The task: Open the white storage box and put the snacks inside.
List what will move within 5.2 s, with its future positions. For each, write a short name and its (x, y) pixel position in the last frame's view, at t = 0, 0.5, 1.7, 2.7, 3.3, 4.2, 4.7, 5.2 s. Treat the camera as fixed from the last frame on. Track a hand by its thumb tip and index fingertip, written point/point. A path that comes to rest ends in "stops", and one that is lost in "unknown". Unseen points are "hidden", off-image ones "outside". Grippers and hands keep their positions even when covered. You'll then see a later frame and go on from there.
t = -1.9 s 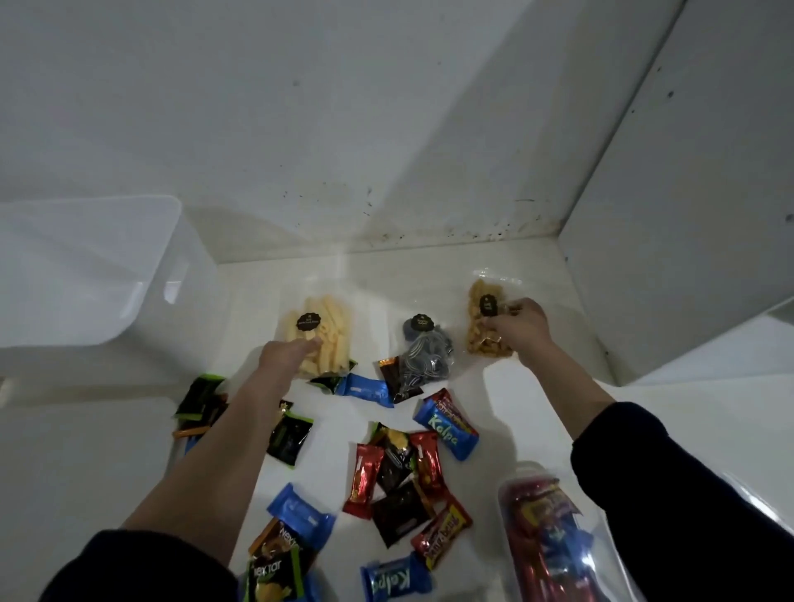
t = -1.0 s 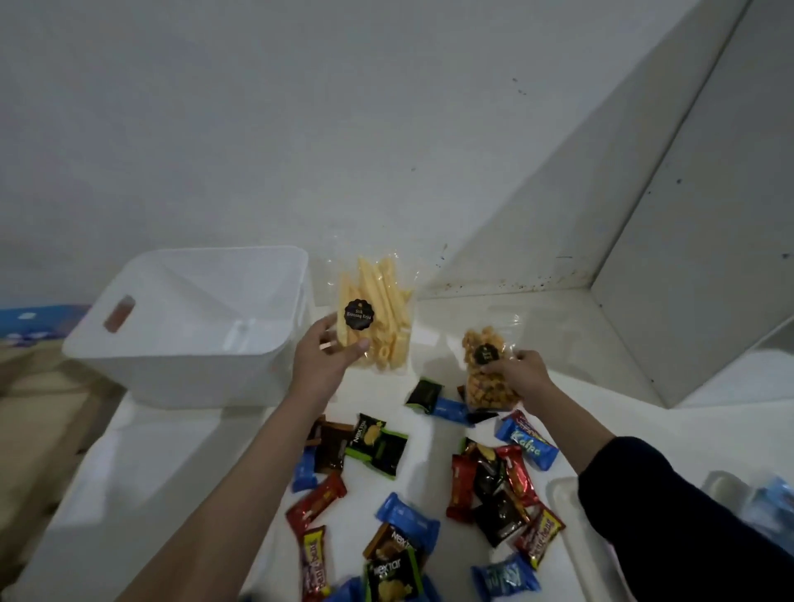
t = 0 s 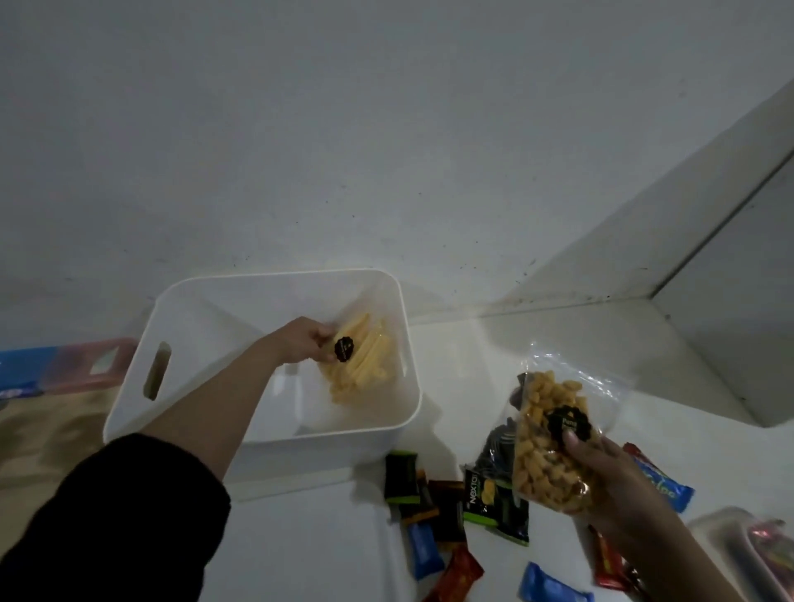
clear bag of yellow stick snacks: (361, 355) (381, 353) stops
clear bag of golden snacks: (556, 437) (471, 338) (301, 382) hidden (321, 349) stops
clear bag of dark snacks: (501, 447) (409, 353) (340, 379) (345, 373) (355, 345) stops
clear tub of red snack packets: (769, 552) (769, 552) (769, 552) (769, 552) (769, 552) (785, 585) outside outside
clear tub of blue snack packets: outside outside outside outside outside outside (744, 544) (756, 541)
left hand: (332, 364)/(340, 351) (334, 316)/(316, 336) (301, 314)/(293, 333) (349, 336)/(354, 367) (688, 534)/(671, 535) outside/(774, 600) outside outside
right hand: (553, 439)/(543, 431) (464, 334)/(440, 324) (347, 343)/(355, 336) (399, 354)/(420, 301) outside outside outside outside

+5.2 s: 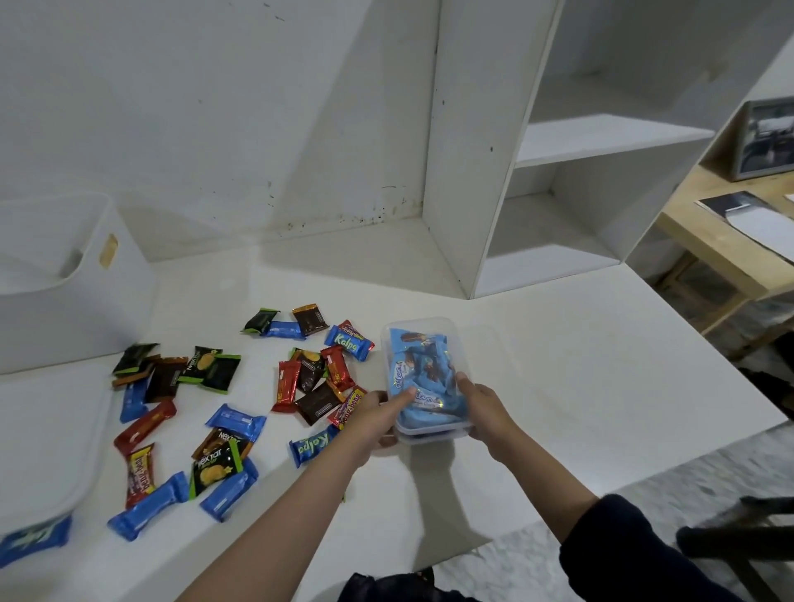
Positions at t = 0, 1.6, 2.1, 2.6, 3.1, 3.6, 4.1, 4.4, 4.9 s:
clear bag of golden snacks: (68, 267) (68, 267) (68, 267) (34, 268) (68, 273) stops
clear bag of dark snacks: (84, 257) (84, 257) (84, 257) (51, 272) (82, 265) stops
clear tub of red snack packets: (428, 438) outside hidden hidden hidden hidden hidden hidden hidden
clear tub of blue snack packets: (424, 375) outside outside outside stops
handful of blue and black snack packets: hidden hidden hidden hidden (115, 483) (115, 483) (166, 448) (179, 408) (208, 386)
handful of brown and red snack packets: (315, 385) (315, 385) (315, 385) (315, 385) (315, 385) (315, 385) (314, 377) (311, 349) (323, 349)
left hand: (416, 388)/(410, 398) outside outside outside (117, 437)/(76, 399) (157, 499)/(62, 521) (210, 468)/(187, 447) (226, 417)/(192, 409) (259, 405)/(231, 401)
right hand: (458, 372)/(450, 391) outside outside/(11, 320) outside (191, 423)/(224, 400) (241, 469)/(298, 408) (270, 426)/(314, 365) (275, 381)/(306, 326) (303, 366)/(320, 345)

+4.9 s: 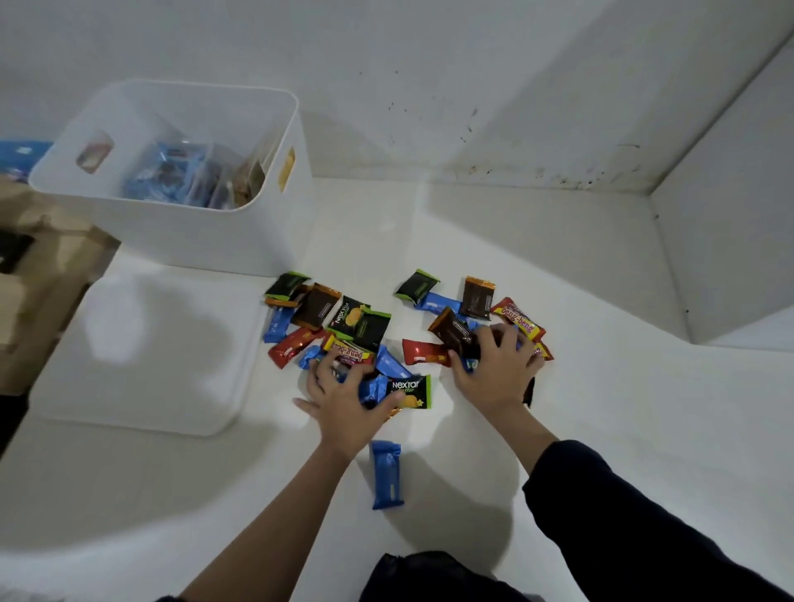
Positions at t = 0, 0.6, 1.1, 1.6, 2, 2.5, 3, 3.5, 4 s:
handful of blue and black snack packets: (370, 382) (356, 376) (38, 186) (100, 169) hidden hidden hidden hidden hidden
handful of brown and red snack packets: (478, 343) (488, 317) (270, 172) (203, 167) hidden hidden hidden hidden hidden
handful of black-green and red snack packets: (316, 323) (316, 323) (316, 323) (316, 323) (316, 323) (316, 323) (306, 306) (341, 317) (361, 327)
left hand: (401, 392)/(371, 371) (377, 362)/(361, 358) (173, 187)/(121, 178) (187, 178)/(189, 158) (170, 127)/(180, 152) (250, 281)/(248, 258) (351, 341)/(310, 294) (400, 349)/(367, 308) (390, 353)/(380, 340)
right hand: (453, 359)/(478, 340) (484, 336)/(492, 324) (280, 203)/(286, 182) (206, 195)/(204, 164) (175, 168)/(203, 119) (316, 307)/(354, 282) (382, 427)/(448, 380) (433, 368)/(459, 311) (454, 361)/(468, 356)

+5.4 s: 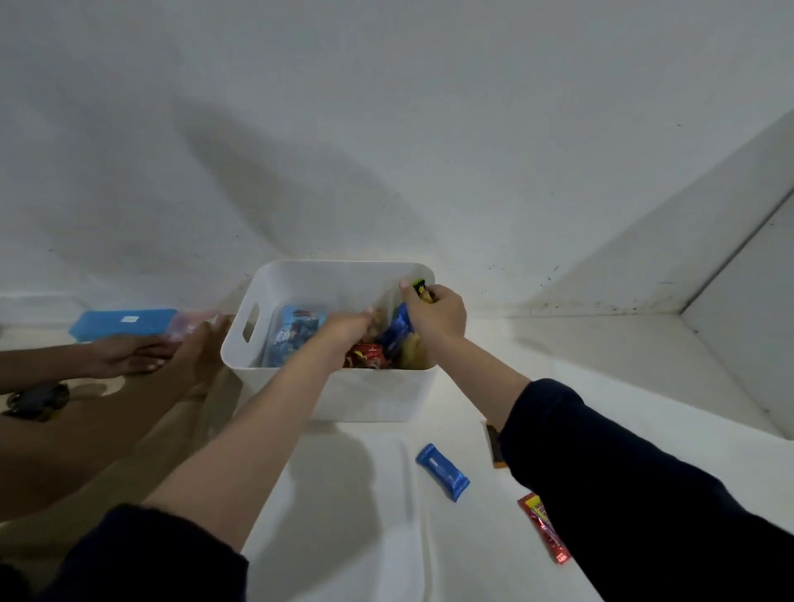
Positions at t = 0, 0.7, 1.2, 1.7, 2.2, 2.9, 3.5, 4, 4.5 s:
handful of dark snack packets: hidden (503, 428) (503, 428) (501, 426) (479, 426) (489, 420) (354, 262) (358, 339) hidden
handful of blue and red snack bars: hidden (608, 457) (608, 457) (622, 437) (634, 434) (646, 433) (428, 276) (410, 304) hidden
red and yellow snack bar: (545, 528) (545, 528) (537, 513) (567, 475) (582, 471) (579, 487) stops
left hand: (383, 301)/(372, 325) (422, 401)/(421, 394) (499, 483)/(454, 457) (553, 452)/(527, 412) (535, 440)/(521, 425) (544, 436)/(532, 434) (349, 263)/(368, 282) (354, 320)/(368, 310) (386, 454)/(370, 413)
right hand: (406, 279)/(409, 304) (479, 364)/(480, 343) (524, 514)/(563, 461) (570, 488)/(561, 410) (582, 474)/(581, 434) (594, 439)/(604, 433) (398, 283)/(417, 280) (385, 303)/(406, 305) (445, 397)/(456, 380)

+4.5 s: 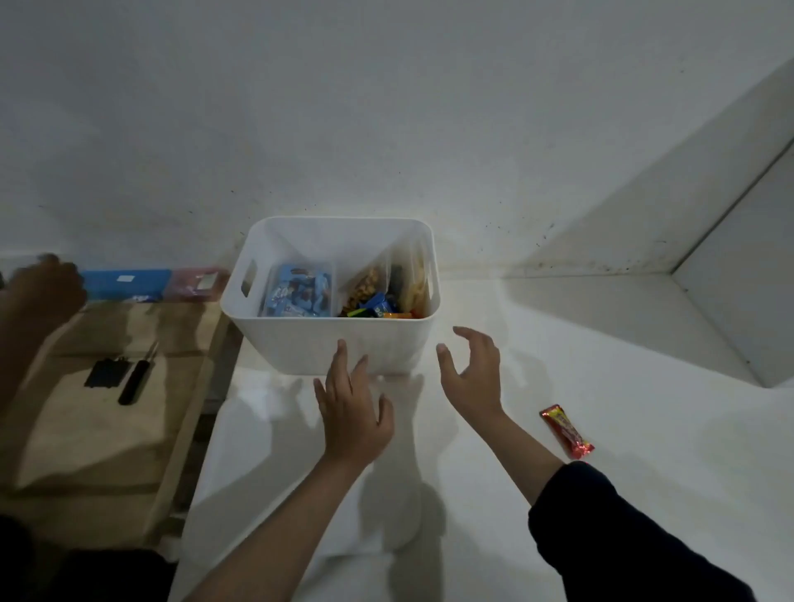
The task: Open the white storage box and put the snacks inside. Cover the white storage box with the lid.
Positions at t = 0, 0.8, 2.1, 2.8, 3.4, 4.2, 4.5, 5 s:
red and yellow snack bar: (566, 431) (507, 412) hidden hidden hidden hidden hidden hidden
white box lid: (304, 472) (304, 472) (309, 472) (329, 447) (330, 274) (337, 267) stops
white storage box: (333, 294) (333, 294) (333, 294) (333, 294) (333, 294) (333, 294) (333, 294) (342, 338)
left hand: (384, 401)/(368, 364) (387, 458)/(356, 431) (253, 511)/(211, 499) (205, 477)/(198, 483) (227, 281)/(212, 287) (267, 272)/(227, 270) (269, 273)/(232, 270) (257, 272)/(239, 274)
right hand: (441, 346)/(451, 331) (512, 419)/(505, 398) (400, 495)/(414, 464) (447, 453)/(466, 440) (424, 288)/(447, 277) (406, 285)/(440, 263) (405, 286)/(442, 265) (416, 272)/(427, 299)

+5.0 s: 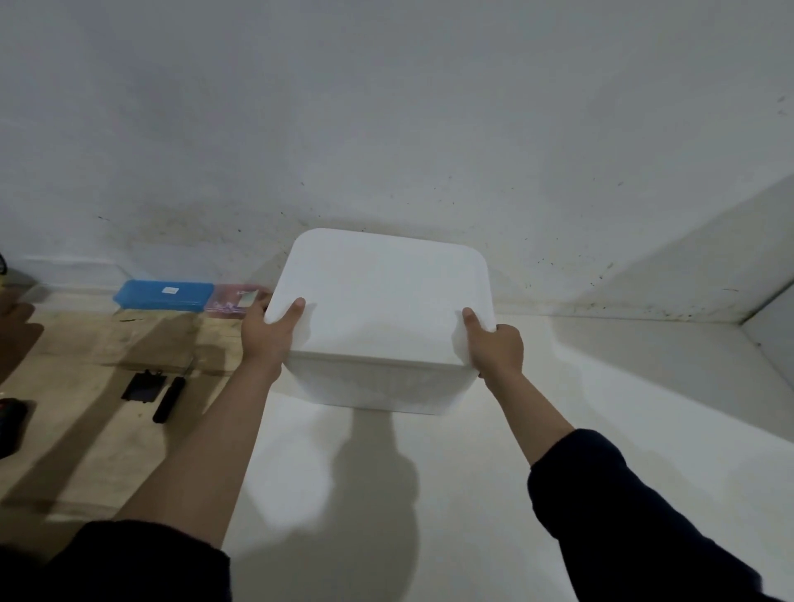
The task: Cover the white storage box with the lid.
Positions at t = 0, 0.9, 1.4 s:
left hand: (301, 298)/(282, 298) (316, 293)/(289, 279) (321, 294)/(299, 290)
right hand: (466, 308)/(474, 337) (463, 303)/(483, 274) (471, 305)/(472, 286)

